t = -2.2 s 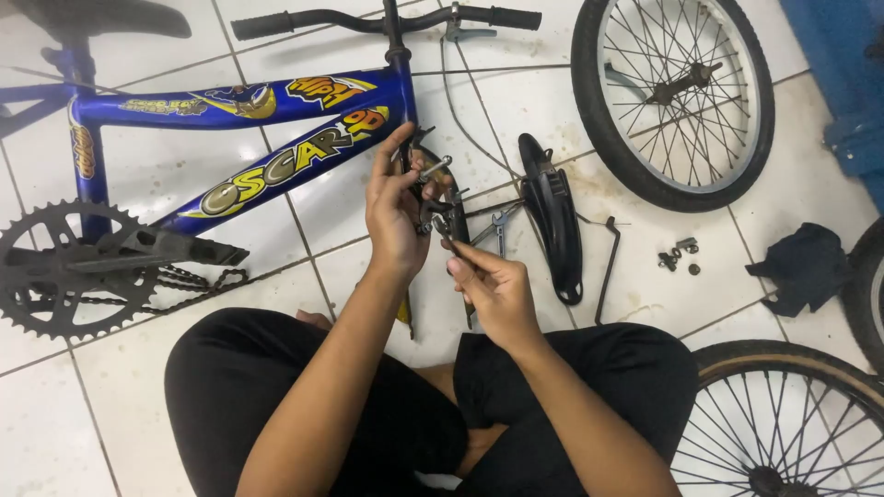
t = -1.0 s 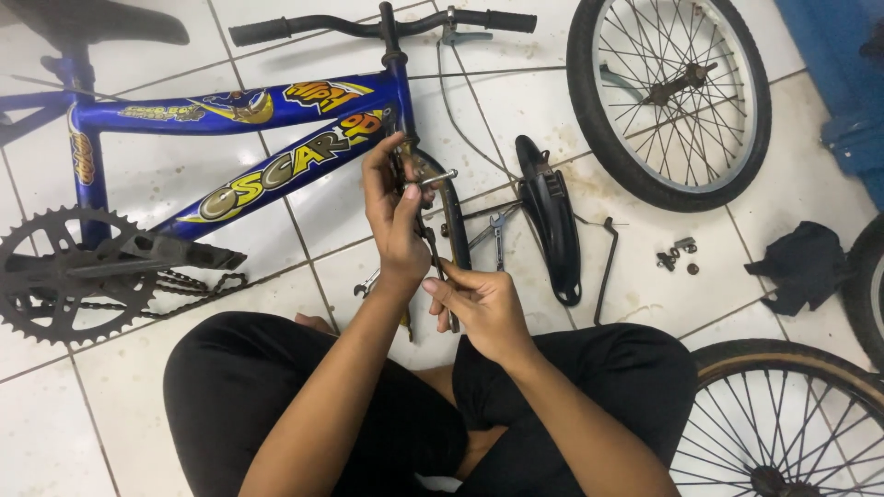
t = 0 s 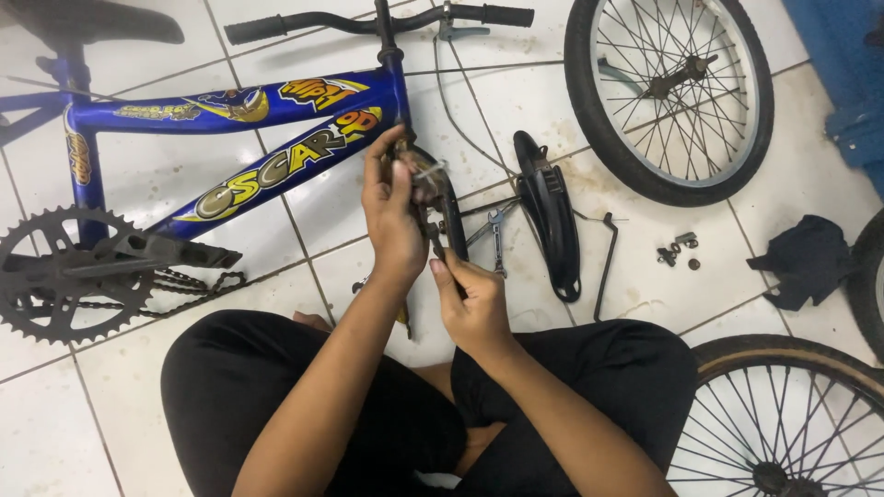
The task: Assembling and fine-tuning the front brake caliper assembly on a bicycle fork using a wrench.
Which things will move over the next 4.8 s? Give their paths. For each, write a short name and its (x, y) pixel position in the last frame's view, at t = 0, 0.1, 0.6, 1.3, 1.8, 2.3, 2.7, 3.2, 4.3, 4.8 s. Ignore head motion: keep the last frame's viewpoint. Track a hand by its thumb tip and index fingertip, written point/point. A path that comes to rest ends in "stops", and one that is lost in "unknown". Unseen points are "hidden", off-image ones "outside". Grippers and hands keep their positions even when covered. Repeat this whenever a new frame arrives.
black brake caliper: (420, 196) (420, 197) (420, 196) (424, 195) (421, 198) (422, 199) (427, 199) (435, 202) (446, 211) (447, 210)
dark open-ended wrench: (443, 260) (438, 255) (459, 246) (442, 269) (444, 261) (464, 248) (441, 270) (446, 273) (476, 247) (473, 247)
left hand: (398, 159)/(400, 126) (388, 160)/(402, 132) (395, 156)/(409, 129) (406, 167)/(429, 154) (387, 158)/(403, 148) (390, 158)/(408, 145) (404, 164)/(424, 155) (417, 171)/(439, 166) (426, 174)/(446, 167) (428, 172)/(449, 167)
right hand: (440, 261)/(433, 240) (433, 258)/(426, 239) (465, 253)/(449, 245) (440, 271)/(425, 263) (446, 267)/(433, 248) (462, 256)/(451, 267) (443, 271)/(436, 287) (448, 270)/(440, 286) (445, 252)/(452, 252) (441, 254)/(448, 248)

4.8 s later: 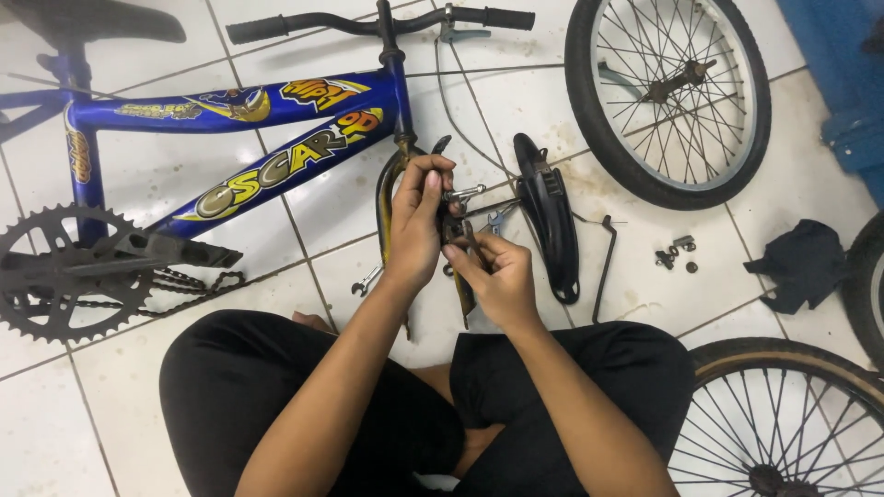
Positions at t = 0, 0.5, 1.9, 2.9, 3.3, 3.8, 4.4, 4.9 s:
dark open-ended wrench: (475, 247) (474, 246) (477, 246) (476, 247) (477, 249) (476, 248) (474, 250) (504, 232)
right hand: (443, 253)/(450, 247) (445, 251)/(451, 249) (445, 254)/(452, 247) (447, 251)/(452, 246) (447, 251)/(450, 246) (447, 252)/(452, 246) (448, 248)/(451, 253) (481, 229)/(470, 230)

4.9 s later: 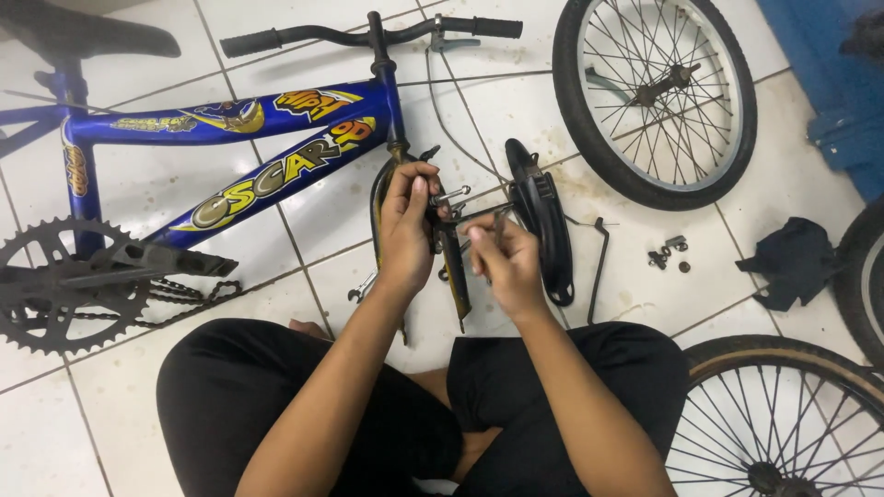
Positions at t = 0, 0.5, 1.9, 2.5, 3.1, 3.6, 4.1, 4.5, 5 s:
black brake caliper: (438, 213) (436, 210) (435, 208) (418, 216) (413, 222) (420, 218) (429, 210) (413, 208) (392, 205)
dark open-ended wrench: (497, 235) (488, 229) (486, 243) (508, 229) (495, 224) (448, 195) (470, 192) (481, 193) (493, 207)
small silver bolt with nut: hidden hidden (439, 239) (463, 229) (454, 231) (447, 220) (439, 209) (433, 200) (457, 206)
left hand: (417, 177)/(432, 171) (414, 175)/(428, 167) (389, 186)/(413, 160) (422, 198)/(416, 178) (407, 202)/(402, 195) (405, 209)/(406, 191) (429, 221)/(411, 183) (434, 214)/(439, 189) (456, 211)/(460, 188)
right hand: (474, 232)/(464, 232) (451, 232)/(474, 255) (441, 251)/(445, 248) (465, 230)/(470, 233) (456, 232)/(461, 235) (412, 203)/(415, 207) (431, 198)/(436, 203) (441, 201)/(444, 205) (479, 205)/(478, 210)

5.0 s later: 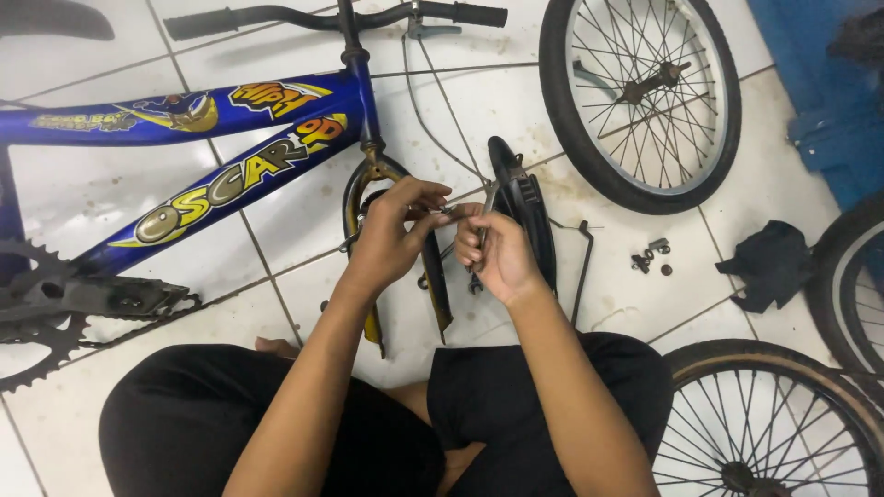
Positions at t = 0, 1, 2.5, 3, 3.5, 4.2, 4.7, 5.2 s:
dark open-ended wrench: (486, 214) (518, 198) (518, 201) (513, 203) (510, 204) (501, 207) (509, 204) (499, 206)
small silver bolt with nut: (446, 213) (449, 208) (460, 206) stops
right hand: (470, 211)/(470, 217) (482, 208)/(482, 205) (466, 210)/(477, 196) (463, 211)/(471, 197) (468, 212)/(471, 203) (471, 196)/(469, 214) (461, 213)/(466, 201) (473, 201)/(468, 214)

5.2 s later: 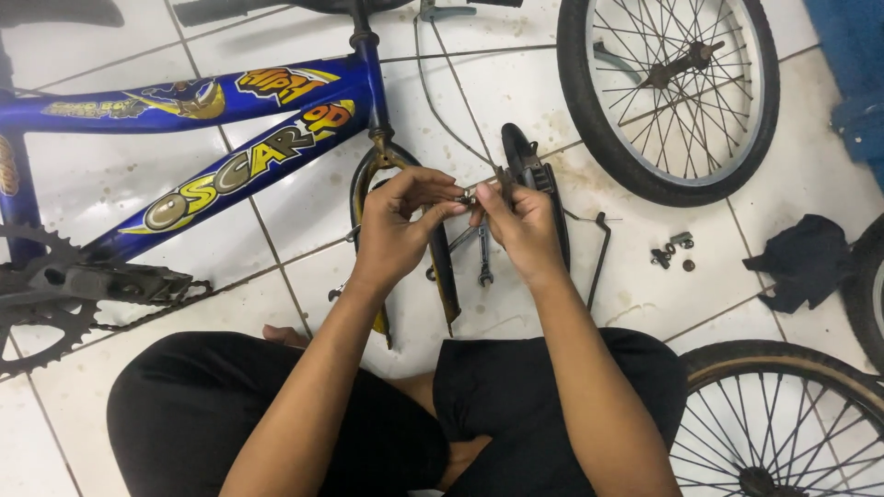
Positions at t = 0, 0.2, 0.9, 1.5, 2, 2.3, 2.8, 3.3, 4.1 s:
dark open-ended wrench: (507, 195) (509, 196) (515, 196) (512, 197) (508, 201) (523, 197) (520, 214) (541, 197) (529, 189)
left hand: (463, 206)/(454, 181) (463, 207)/(452, 180) (462, 207)/(454, 182) (461, 205)/(453, 179) (448, 190)/(444, 170) (437, 191)/(433, 167) (450, 205)/(446, 171) (473, 214)/(453, 174) (474, 212)/(456, 190)
right hand: (479, 189)/(474, 203) (465, 201)/(470, 196) (478, 194)/(475, 198) (473, 198)/(472, 199) (465, 220)/(472, 205) (466, 215)/(474, 196) (461, 224)/(472, 205) (479, 209)/(492, 190) (480, 202)/(489, 192)

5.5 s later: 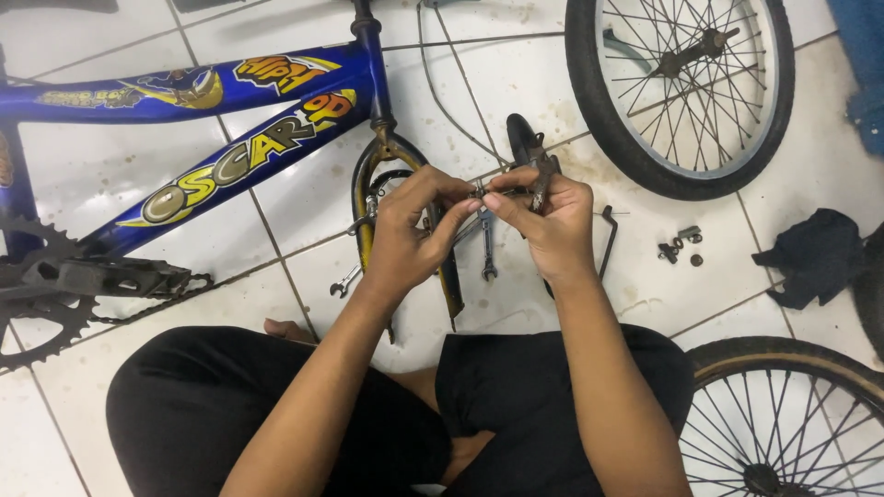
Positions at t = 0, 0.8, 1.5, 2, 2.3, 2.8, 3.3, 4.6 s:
dark open-ended wrench: (541, 184) (545, 185) (539, 185) (535, 192) (534, 185) (535, 183) (524, 188) hidden
small silver bolt with nut: (478, 192) (479, 190) (476, 192) (471, 191) (473, 196) (474, 196) (467, 194) (458, 189)
left hand: (479, 201)/(474, 191) (477, 201)/(473, 195) (473, 196)/(475, 186) (464, 197)/(466, 189) (469, 197)/(471, 187) (471, 199)/(473, 188) (465, 195)/(464, 189) (445, 189)/(451, 193)
right hand: (488, 199)/(498, 182) (484, 203)/(498, 181) (481, 201)/(490, 186) (473, 208)/(484, 182) (480, 193)/(485, 189) (485, 196)/(489, 190) (472, 204)/(475, 188) (471, 197)/(473, 189)

